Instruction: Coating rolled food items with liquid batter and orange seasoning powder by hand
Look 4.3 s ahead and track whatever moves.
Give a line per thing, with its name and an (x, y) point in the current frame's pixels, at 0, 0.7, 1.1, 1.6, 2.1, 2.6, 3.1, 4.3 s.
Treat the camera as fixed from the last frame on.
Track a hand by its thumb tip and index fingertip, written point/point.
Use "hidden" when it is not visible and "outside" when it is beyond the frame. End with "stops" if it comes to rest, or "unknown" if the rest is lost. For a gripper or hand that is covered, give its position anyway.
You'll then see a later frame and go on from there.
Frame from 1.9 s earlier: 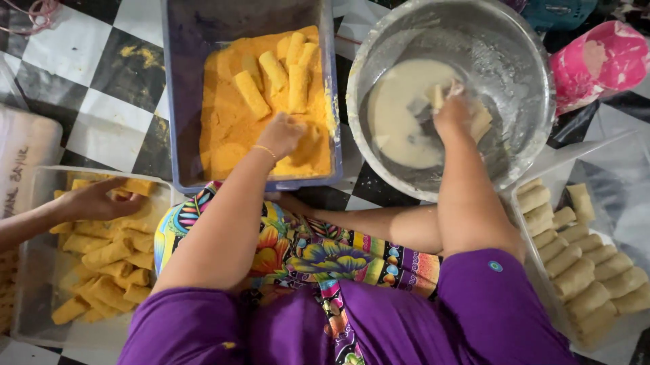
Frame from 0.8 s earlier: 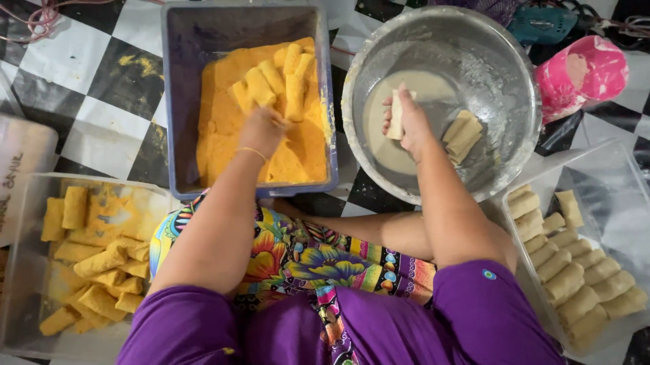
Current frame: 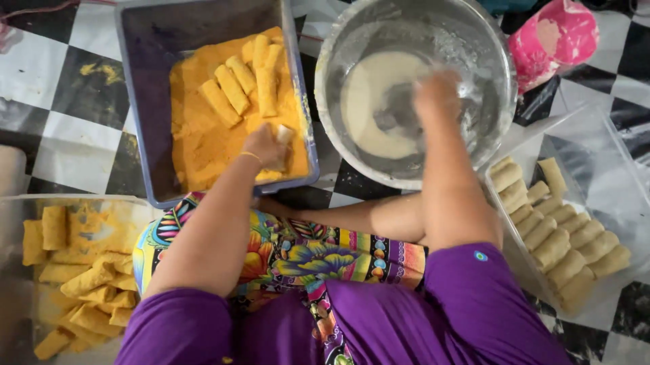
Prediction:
rolled snack: (284, 136) (292, 146) (216, 90) (221, 96) stops
rolled snack: (419, 120) (390, 137) (375, 135) (399, 99) (398, 98) (295, 141) (289, 137) (264, 104)
rolled snack: (441, 111) (441, 111) (441, 111) (441, 111) (441, 111) (441, 111) (425, 109) (378, 109)
orange coated roll: (220, 103) (220, 103) (249, 117) (242, 125) stops
left hand: (286, 150)/(274, 134) (294, 166)/(284, 149) (251, 107)/(234, 107) (303, 159)/(297, 138) (285, 168)/(285, 154) (275, 120)/(270, 140) (292, 141)/(271, 138) (277, 124)/(266, 120)
right hand: (419, 88)/(432, 77) (391, 126)/(401, 116) (380, 136)/(381, 129) (390, 82)/(387, 89) (385, 83)/(388, 74) (325, 124)/(312, 114) (420, 110)/(435, 99) (371, 111)/(368, 103)

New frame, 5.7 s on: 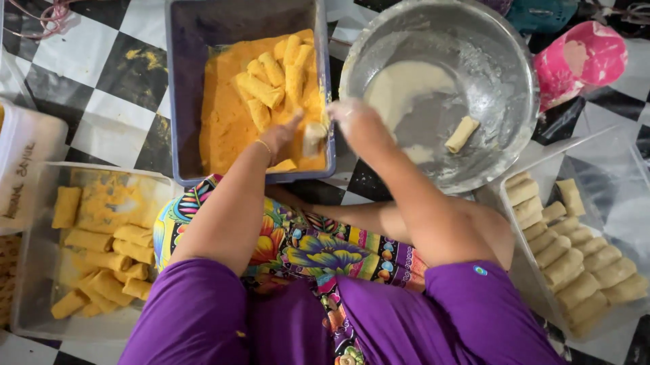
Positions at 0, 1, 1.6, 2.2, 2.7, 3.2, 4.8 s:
rolled snack: (314, 138) (314, 138) (304, 137) (312, 74) stops
rolled snack: (462, 134) (379, 134) (382, 113) (375, 96) (308, 135) (298, 141) (307, 134)
left hand: (299, 113)/(299, 132) (282, 132)/(282, 134) (303, 148)/(301, 136) (283, 160)/(282, 155) (296, 149)/(296, 145) (290, 120)/(282, 138) (265, 132)/(273, 127)
right hand: (344, 118)/(335, 111) (379, 140)/(381, 133) (374, 105)/(374, 109) (376, 117)/(380, 87) (390, 85)/(384, 78) (416, 109)/(417, 102) (418, 125)/(416, 114)

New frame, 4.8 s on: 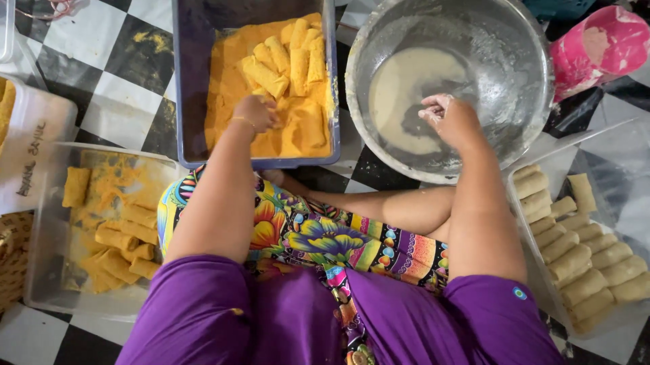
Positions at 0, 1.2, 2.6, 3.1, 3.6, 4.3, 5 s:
orange coated roll: (262, 99) (248, 95) hidden hidden hidden hidden hidden
orange coated roll: hidden hidden (259, 79) (259, 79) (243, 83) (252, 88) (259, 96)
orange coated roll: (277, 55) (277, 55) (277, 55) (277, 55) (277, 55) (262, 72) hidden
left hand: (267, 121)/(275, 116) (279, 101)/(254, 104) (127, 145)/(89, 165) (258, 120)/(253, 112) (238, 71)/(225, 65) (268, 69)/(245, 57) (274, 87)/(272, 72)
right hand: (425, 119)/(423, 107) (421, 121)/(421, 109) (432, 135)/(433, 121) (428, 131)/(427, 118) (426, 126)/(425, 113) stops

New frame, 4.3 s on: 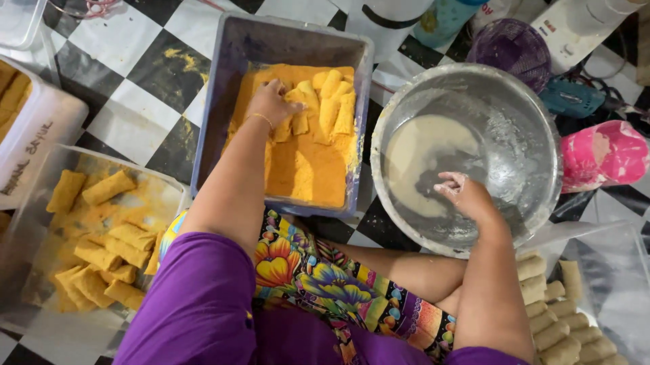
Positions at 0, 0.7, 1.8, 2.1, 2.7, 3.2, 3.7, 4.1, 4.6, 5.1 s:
orange coated roll: (299, 113) hidden hidden hidden (319, 103) (319, 103) (319, 107) (267, 93) (120, 195) hidden
left hand: (304, 110)/(284, 95) (306, 127)/(306, 113) (157, 198)/(140, 190) (287, 90)/(279, 88) (318, 79)/(294, 79) (328, 99)/(314, 98) (324, 111)/(313, 87) (245, 78)/(254, 77) (89, 182)/(99, 185) (300, 84)/(296, 79)

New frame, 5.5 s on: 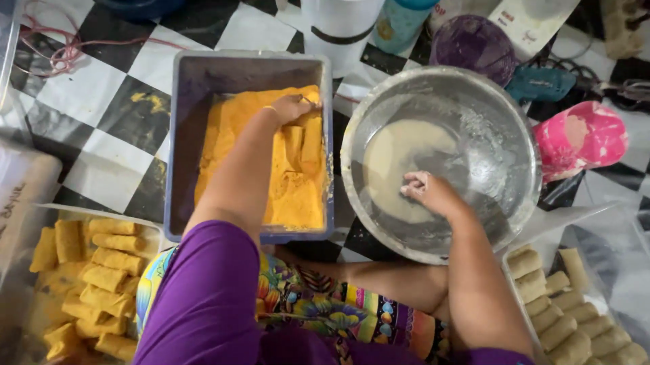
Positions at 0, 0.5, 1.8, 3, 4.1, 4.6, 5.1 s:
rolled snack: (312, 143) (312, 143) (312, 143) (312, 143) (209, 173) hidden hidden
orange coated roll: (294, 147) (294, 147) (286, 170) (268, 188) (208, 165) hidden hidden
orange coated roll: (308, 100) (286, 119) hidden hidden hidden hidden hidden
bunch of pale uncoated rolls: (527, 273) (527, 273) (527, 273) (527, 273) (527, 273) (524, 262) (516, 251)
left hand: (318, 107)/(303, 102) (279, 116)/(276, 100) (312, 146)/(297, 122) (277, 187)/(266, 191) (220, 166)/(223, 154) (69, 258)/(70, 274) (185, 150)/(160, 138)
right hand: (405, 194)/(405, 181) (411, 186)/(412, 175) (415, 186)/(417, 174) (409, 185)/(409, 173) (548, 232)/(555, 238) (516, 238)/(532, 250) (501, 228)/(521, 223)

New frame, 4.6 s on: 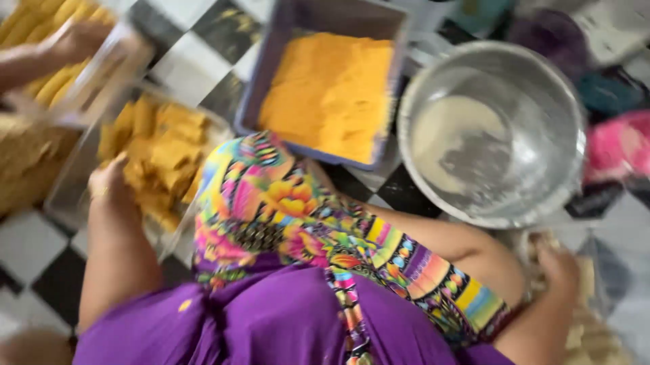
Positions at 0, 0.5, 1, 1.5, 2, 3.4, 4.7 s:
bunch of pale uncoated rolls: (541, 255) (540, 243) (543, 249) (550, 250) (492, 156) (456, 147) hidden
left hand: (121, 152)/(118, 168) (260, 61)/(243, 43) (323, 101)/(319, 89) (333, 113)/(335, 98) (332, 113)/(332, 102) (341, 124)/(341, 115) (343, 133)/(345, 124)
right hand: (537, 236)/(549, 253) (526, 222)/(546, 223) (535, 241)/(545, 247) (543, 238)/(571, 244) (496, 150)/(523, 135) (558, 218)/(551, 218) (446, 137)/(467, 142)

